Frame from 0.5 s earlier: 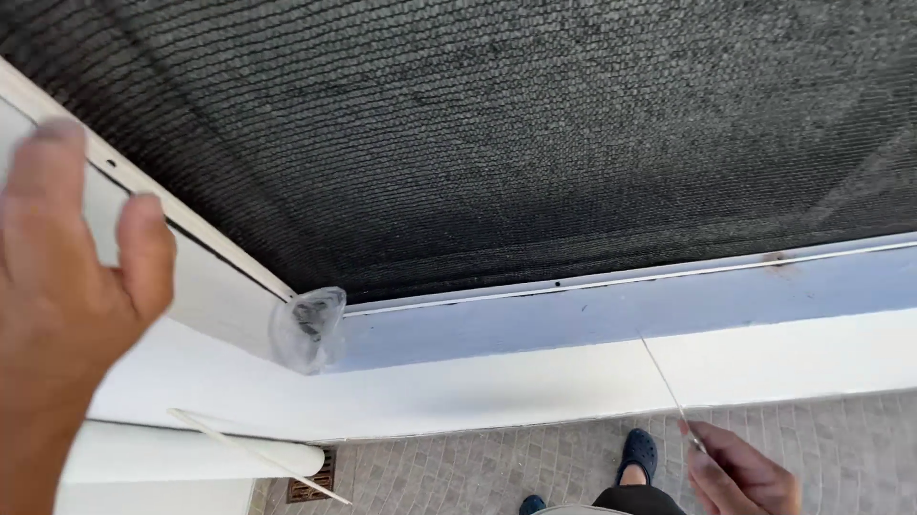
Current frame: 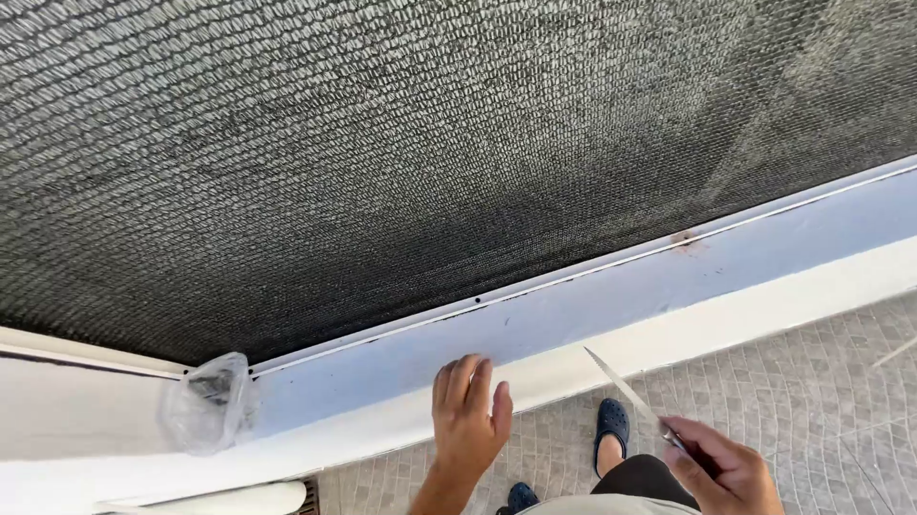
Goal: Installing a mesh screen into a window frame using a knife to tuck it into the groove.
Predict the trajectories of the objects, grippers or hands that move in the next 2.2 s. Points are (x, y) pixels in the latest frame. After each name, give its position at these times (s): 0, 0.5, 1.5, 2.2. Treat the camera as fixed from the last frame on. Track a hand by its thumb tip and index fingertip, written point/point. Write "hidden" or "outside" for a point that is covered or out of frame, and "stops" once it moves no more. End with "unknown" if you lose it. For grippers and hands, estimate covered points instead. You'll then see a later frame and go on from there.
knife with dark handle: (648, 412) (654, 380) (492, 347) (502, 327)
left hand: (503, 384)/(491, 365) (553, 392)/(542, 407) (451, 374)/(439, 356) (459, 346)/(457, 334)
right hand: (667, 453)/(659, 422) (673, 411)/(661, 387) (511, 335)/(500, 335) (522, 325)/(506, 313)

